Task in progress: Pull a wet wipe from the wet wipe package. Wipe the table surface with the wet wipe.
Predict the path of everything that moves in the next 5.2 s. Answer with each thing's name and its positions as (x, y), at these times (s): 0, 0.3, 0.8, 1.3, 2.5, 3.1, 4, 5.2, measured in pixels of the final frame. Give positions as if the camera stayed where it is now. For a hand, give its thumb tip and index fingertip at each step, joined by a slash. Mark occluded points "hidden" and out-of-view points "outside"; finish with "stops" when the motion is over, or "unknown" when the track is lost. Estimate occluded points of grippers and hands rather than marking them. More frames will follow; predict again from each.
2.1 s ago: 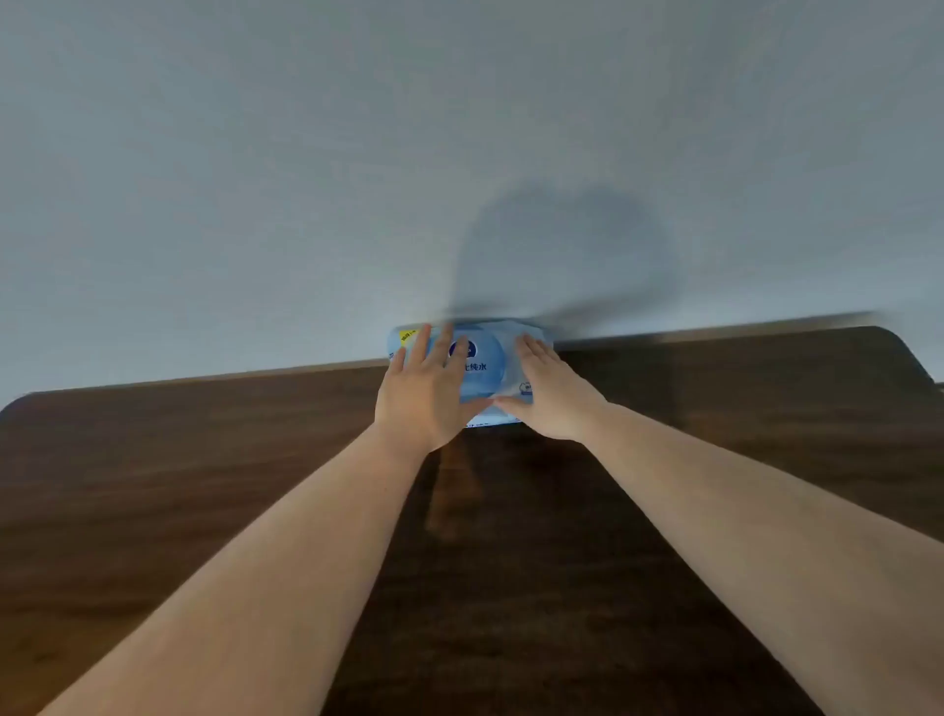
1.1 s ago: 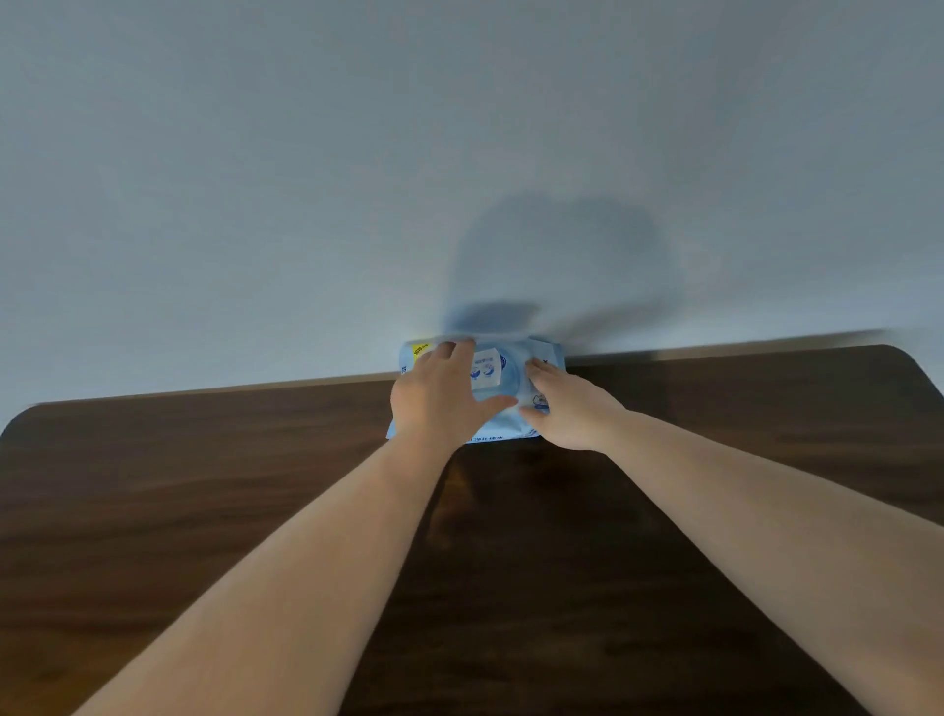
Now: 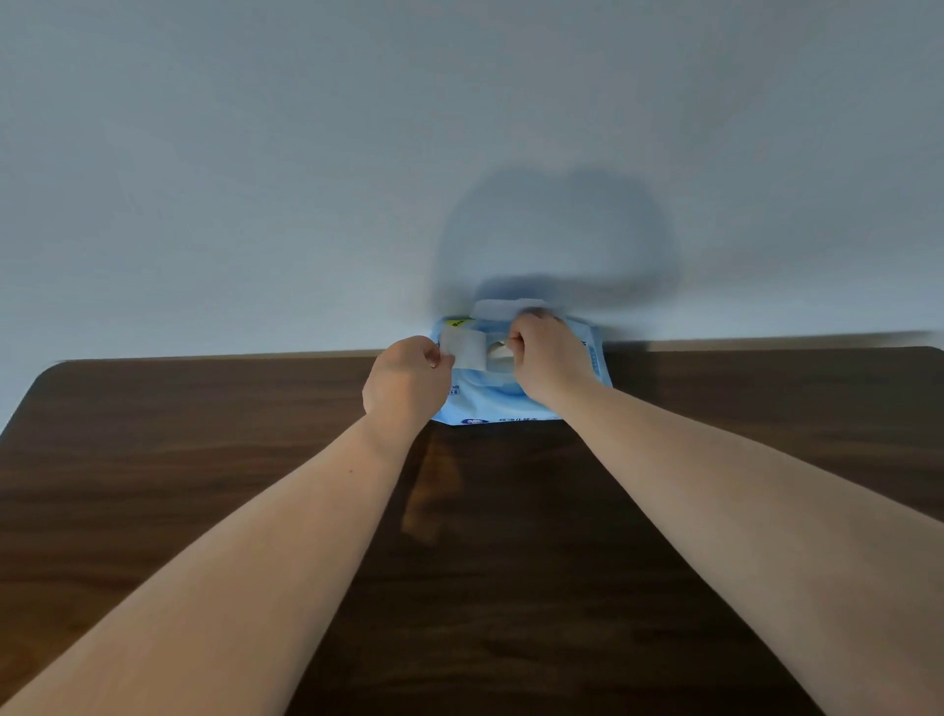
white wet wipe: (501, 351) (518, 326) (520, 353) (469, 396) (310, 481) (110, 510) (419, 497) (942, 527)
left hand: (441, 345)/(437, 364) (438, 343)/(433, 370) (498, 343)/(489, 346) (422, 400)/(417, 358) (157, 591)/(92, 545) (132, 631)/(61, 586) (328, 609)/(287, 535) (784, 591)/(736, 501)
right hand: (516, 333)/(517, 340) (551, 309)/(548, 316) (540, 336)/(539, 328) (514, 346)/(486, 337) (276, 492)/(273, 446) (53, 555)/(54, 511) (373, 512)/(375, 461) (887, 505)/(892, 467)

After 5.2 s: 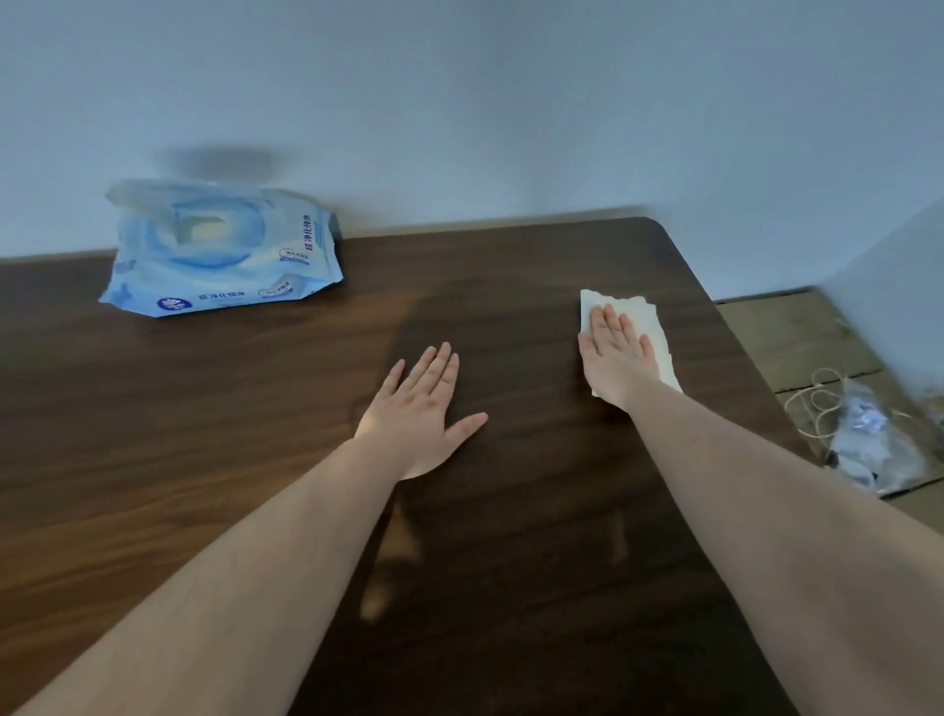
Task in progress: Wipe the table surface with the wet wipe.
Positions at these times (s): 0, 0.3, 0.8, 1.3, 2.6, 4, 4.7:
white wet wipe: (628, 344) (450, 346) outside outside (466, 350) (305, 462) outside
left hand: (485, 409)/(455, 346) (306, 418)/(273, 354) outside outside (338, 434)/(316, 368) (69, 563)/(34, 484) outside
right hand: (586, 332)/(597, 305) (402, 346)/(413, 308) outside outside (417, 347)/(430, 312) (237, 476)/(255, 417) outside

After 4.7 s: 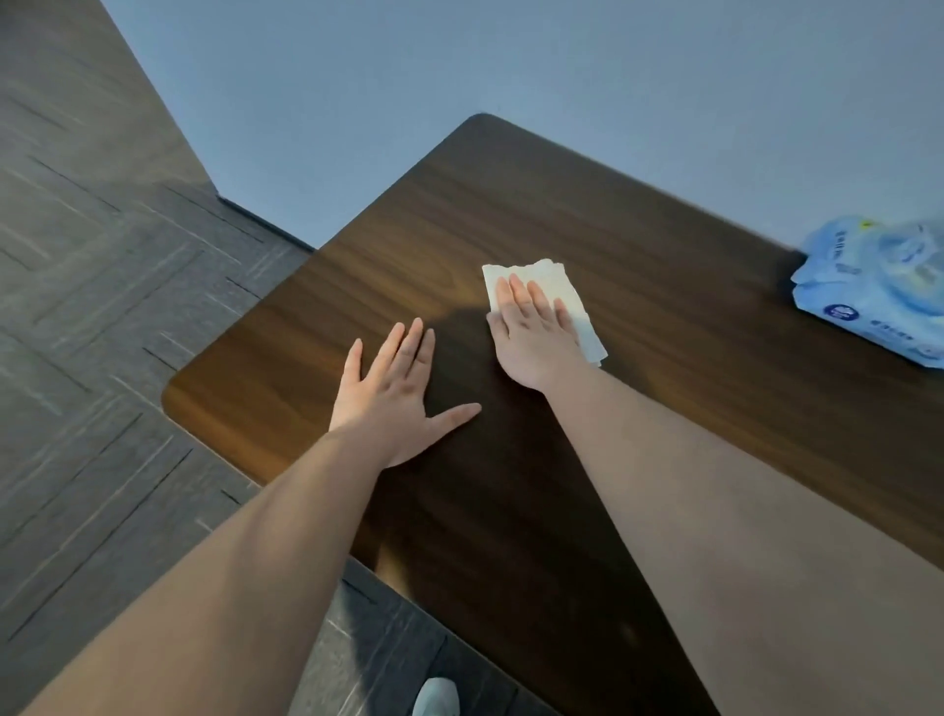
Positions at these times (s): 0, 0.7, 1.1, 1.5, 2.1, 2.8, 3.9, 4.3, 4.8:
white wet wipe: (543, 313) (543, 325) (810, 436) outside outside outside (405, 306) (451, 348) (717, 502)
left hand: (479, 400)/(431, 322) (482, 400)/(433, 327) (693, 469)/(657, 381) outside/(925, 489) outside (830, 524)/(808, 431) (418, 407)/(385, 332) (426, 415)/(371, 339) (638, 533)/(604, 431)
right hand: (495, 312)/(504, 277) (497, 327)/(502, 289) (758, 418)/(770, 380) outside outside outside (359, 302)/(365, 271) (408, 352)/(410, 311) (676, 496)/(686, 438)

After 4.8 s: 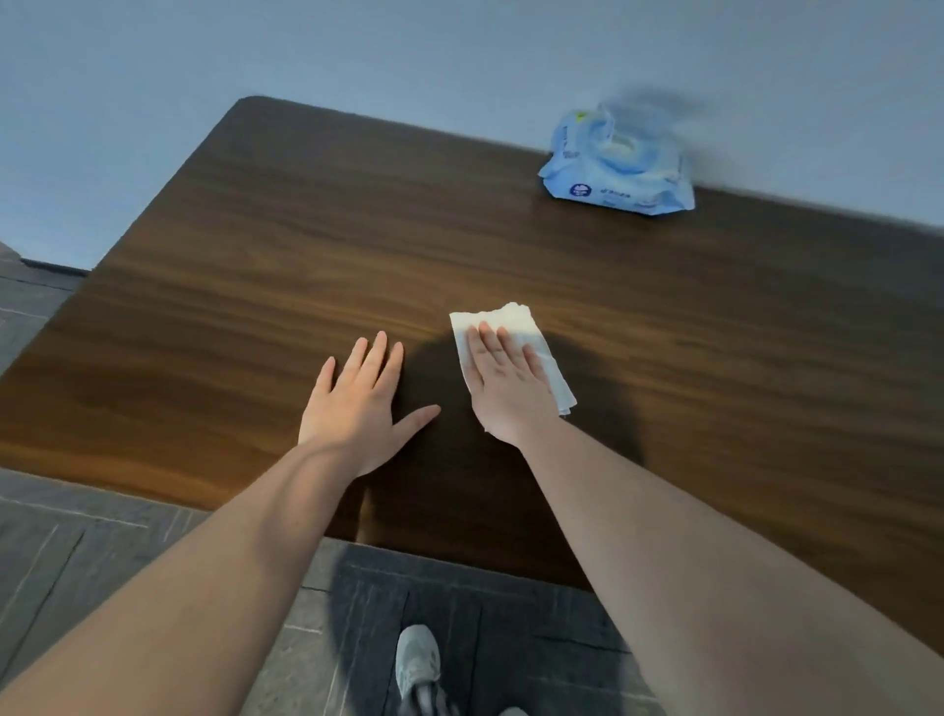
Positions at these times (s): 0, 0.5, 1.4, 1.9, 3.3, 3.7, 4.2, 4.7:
white wet wipe: (510, 362) (830, 454) (942, 503) (627, 397) (428, 381) (699, 431) outside outside
left hand: (439, 400)/(401, 335) (705, 467)/(678, 389) (743, 480)/(714, 400) (484, 436)/(446, 364) (334, 442)/(286, 360) (587, 470)/(554, 384) (786, 527)/(757, 435) (793, 527)/(756, 436)
right hand: (478, 368)/(476, 321) (785, 452)/(800, 403) (896, 480)/(911, 443) (585, 389)/(593, 348) (385, 401)/(381, 357) (650, 428)/(656, 387) outside outside

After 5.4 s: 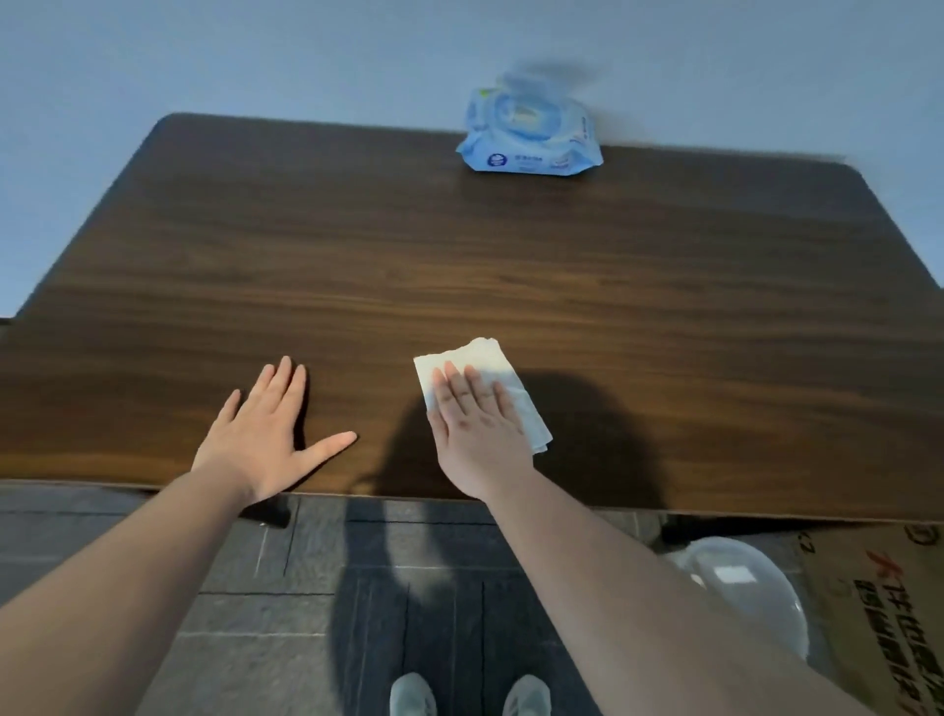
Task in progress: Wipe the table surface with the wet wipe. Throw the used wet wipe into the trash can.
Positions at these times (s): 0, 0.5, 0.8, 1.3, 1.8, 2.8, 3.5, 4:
white wet wipe: (481, 397) (246, 413) (222, 405) (436, 422) (757, 469) outside outside hidden
left hand: (351, 428)/(299, 359) (204, 480)/(155, 400) (203, 483)/(145, 397) (313, 459)/(273, 371) (594, 439)/(580, 356) outside/(933, 413) outside outside
right hand: (433, 408)/(439, 364) (189, 445)/(191, 399) (164, 442)/(160, 398) (383, 443)/(389, 393) (705, 456)/(723, 416) outside outside (824, 607)/(823, 598)

